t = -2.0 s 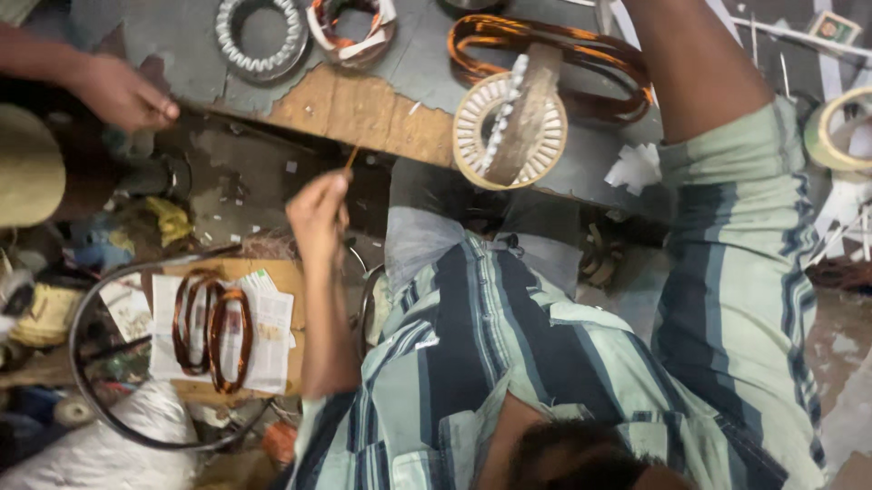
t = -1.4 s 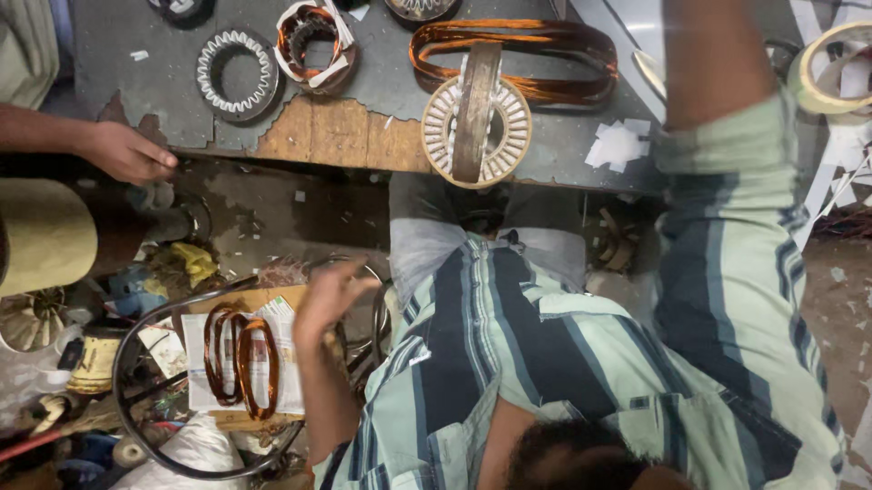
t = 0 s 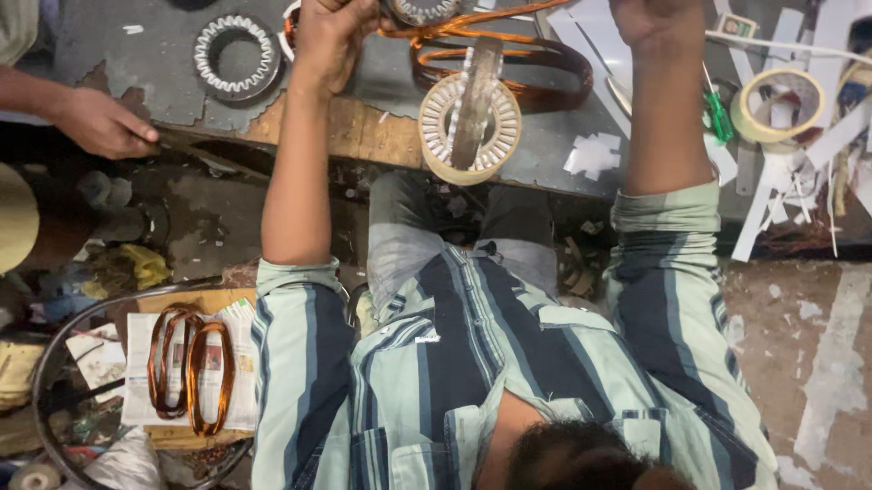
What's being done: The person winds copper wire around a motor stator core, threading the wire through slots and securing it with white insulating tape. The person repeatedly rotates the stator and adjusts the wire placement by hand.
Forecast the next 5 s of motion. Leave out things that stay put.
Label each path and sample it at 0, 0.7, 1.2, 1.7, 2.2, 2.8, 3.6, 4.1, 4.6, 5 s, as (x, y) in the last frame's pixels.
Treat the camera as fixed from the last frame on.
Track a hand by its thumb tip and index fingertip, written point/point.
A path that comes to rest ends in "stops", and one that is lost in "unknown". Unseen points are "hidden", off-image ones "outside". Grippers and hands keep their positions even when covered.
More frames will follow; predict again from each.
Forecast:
steel stator core with white slot liners: (474, 103) (474, 103) (474, 103) (482, 117) (455, 126) (450, 124) (456, 131) (452, 133) (452, 129) (445, 127)
copper wire coil: (484, 19) (388, 66) (305, 107) (512, 122) (535, 139) (531, 129) (534, 140) (546, 142) (495, 139) (496, 139)
left hand: outside (358, 165)/(282, 62) (394, 130)/(389, 60) (418, 148)/(434, 73) (404, 162)/(408, 156) (399, 158)/(405, 147) (392, 167)/(406, 145) (395, 172)/(403, 158) (416, 114)/(424, 88) (407, 116)/(412, 96)
right hand: (547, 22)/(536, 17) (403, 97)/(390, 73) (578, 129)/(569, 107) (532, 157)/(555, 149) (579, 212)/(585, 193) (496, 170)/(501, 164) (477, 171)/(481, 168) (497, 177)/(482, 162) (498, 126)/(508, 108) (509, 126)/(511, 113)

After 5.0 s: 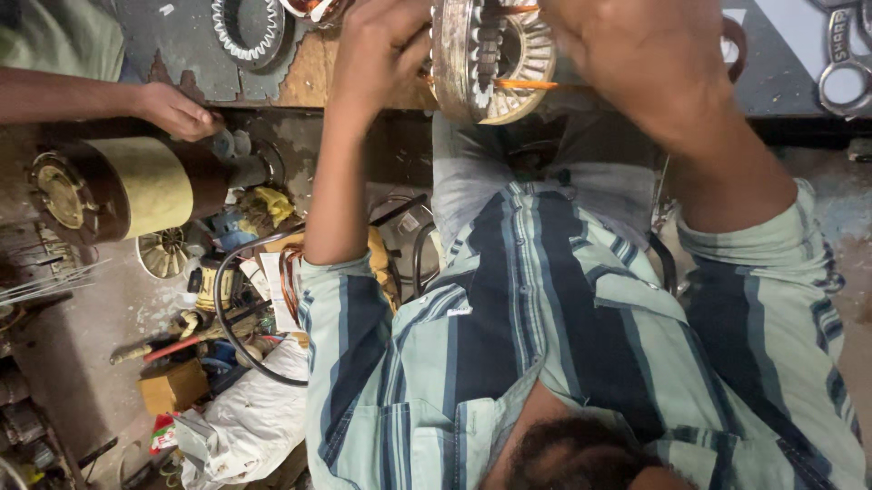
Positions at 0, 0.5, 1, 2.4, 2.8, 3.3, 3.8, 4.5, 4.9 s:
steel stator core with white slot liners: (465, 52) (466, 56) (463, 61) (474, 57) (475, 53) (473, 57) (470, 50) (458, 31) (478, 44)
copper wire coil: (538, 54) (673, 63) (679, 58) (609, 67) (524, 62) (657, 46) (596, 55) (669, 60) outside
left hand: (432, 35)/(432, 6) (436, 37)/(434, 11) (436, 44)/(437, 24) (441, 57)/(445, 11) (441, 52)/(440, 7) (432, 55)/(431, 7) (430, 50)/(427, 10) (404, 49)/(394, 12) (462, 142)/(377, 60)
right hand: (553, 32)/(554, 12) (532, 42)/(531, 28) (528, 41)/(525, 25) (771, 14)/outside (534, 62)/(515, 33) (758, 51)/(760, 10) (698, 35)/(670, 13) (506, 57)/(492, 32) (532, 51)/(490, 6)

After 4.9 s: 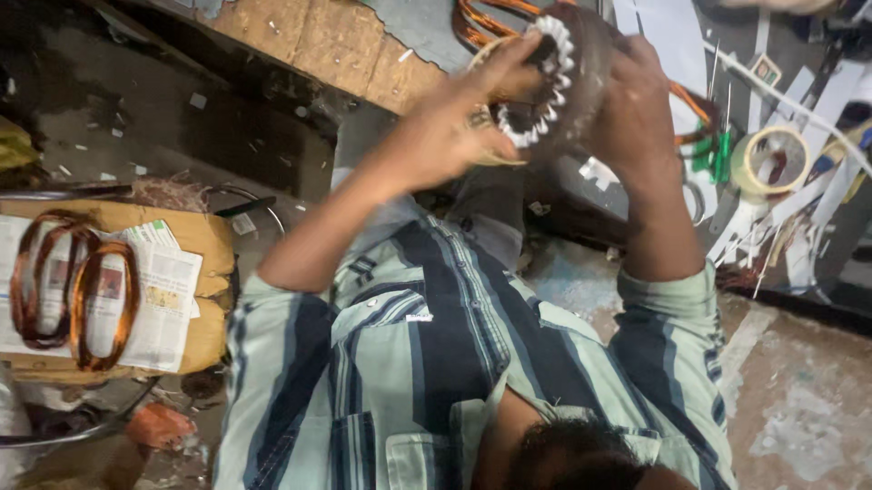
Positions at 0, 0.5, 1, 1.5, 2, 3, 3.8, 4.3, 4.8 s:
steel stator core with white slot liners: (556, 84) (566, 91) (566, 95) (567, 74) (550, 71) (468, 90) (511, 105) (497, 97) (488, 86)
copper wire coil: (692, 116) (690, 101) (686, 113) (692, 106) (687, 128) (575, 167) (613, 123) (579, 123) (590, 137)
left hand: (519, 154)/(534, 52) (485, 96)/(476, 92) (506, 65)/(528, 9) (525, 29)/(516, 16) (537, 137)/(490, 8) (543, 216)/(556, 208) (517, 98)/(523, 80) (460, 90)/(467, 70) (444, 111)/(470, 64)
right hand: (560, 110)/(563, 63) (554, 102)/(572, 69) (568, 73)/(576, 70) (576, 79)/(572, 53) (545, 102)/(561, 69) (544, 169)/(600, 128) (533, 141)/(541, 128) (535, 140)/(544, 130) (592, 170)/(603, 149)

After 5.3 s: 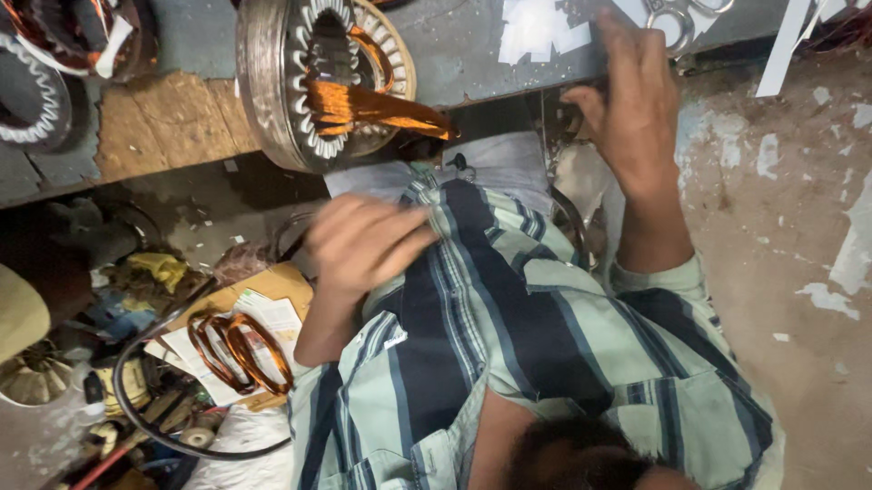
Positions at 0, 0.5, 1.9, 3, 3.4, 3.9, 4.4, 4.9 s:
steel stator core with white slot liners: (300, 82) (300, 82) (359, 82) (343, 53) (325, 53) (318, 53) (334, 53) (327, 55)
copper wire coil: (375, 106) (375, 106) (376, 81) (369, 90) (371, 90) (390, 89) stops
left hand: (429, 233)/(415, 214) (472, 169)/(479, 142) (325, 78)/(324, 59) (319, 51)/(334, 26) (329, 43)/(335, 13) (325, 49)/(329, 10) (315, 33)/outside (301, 35)/outside
right hand: (575, 101)/(605, 39) (499, 153)/(501, 139) (430, 87)/(437, 82) (428, 47)/(399, 11) (399, 36)/(389, 1) (406, 28)/(374, 11) (400, 27)/(400, 14) (399, 36)/(399, 23)

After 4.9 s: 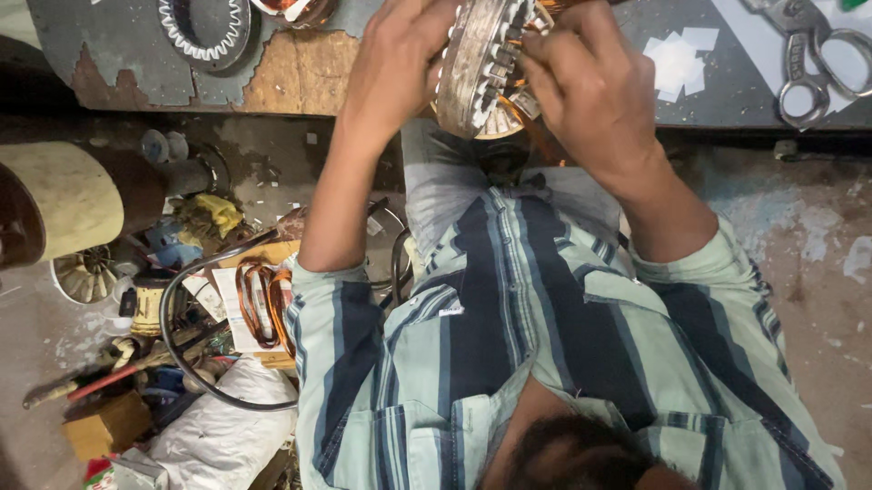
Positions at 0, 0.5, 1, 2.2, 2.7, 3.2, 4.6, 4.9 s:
steel stator core with white slot liners: (480, 63) (483, 73) (478, 84) (478, 84) (488, 84) (496, 84) (481, 80) (481, 80)
copper wire coil: (525, 98) (531, 109) (558, 113) (558, 113) (540, 113) (544, 109) (529, 96) (532, 105)
left hand: (444, 46)/(460, 4) (456, 48)/(458, 21) (380, 71)/(368, 62) (443, 133)/(441, 138) unknown
right hand: (533, 63)/(539, 52) (537, 60)/(546, 54) (723, 102)/(708, 61) (619, 135)/(625, 137) (579, 69)/(571, 62) (562, 69)/(577, 54) (580, 178)/(589, 134) (584, 131)/(587, 113)

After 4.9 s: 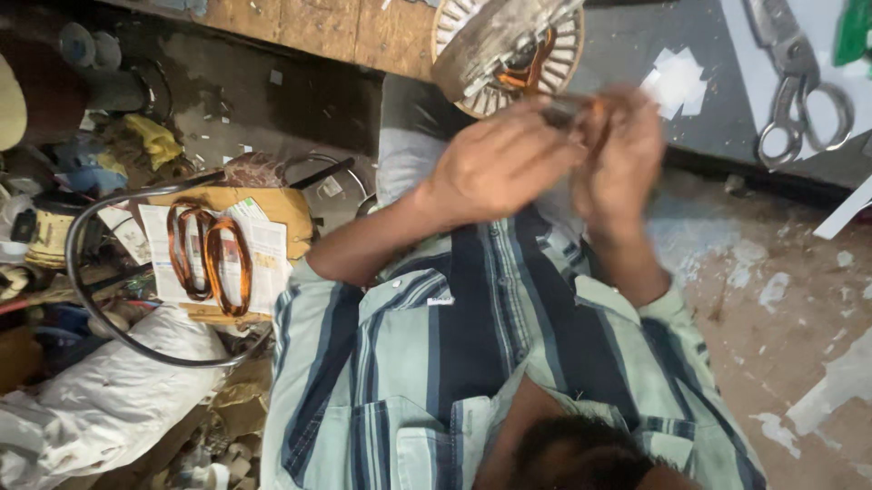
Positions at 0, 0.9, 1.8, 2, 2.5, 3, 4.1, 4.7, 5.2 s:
steel stator core with white slot liners: (501, 38) (523, 34) (521, 26) (513, 29) (519, 32) (519, 32) (496, 63) stops
copper wire coil: (552, 79) (550, 82) (584, 19) (573, 17) (565, 29) (563, 27) (537, 52) (537, 52) hidden
left hand: (557, 163)/(578, 142) (483, 56)/outside (471, 15)/outside (456, 49)/(450, 38) (441, 35)/(436, 32) (464, 34)/(461, 16) (373, 183)/(387, 136) (536, 165)/(544, 138) (526, 161)/(531, 154)
right hand: (586, 120)/(593, 102) (532, 112)/(539, 82) (538, 81)/(557, 63) (538, 83)/(549, 67) (525, 89)/(541, 58) (537, 76)/(549, 72) (638, 148)/(668, 114) (550, 172)/(559, 154) (536, 167)/(544, 157)

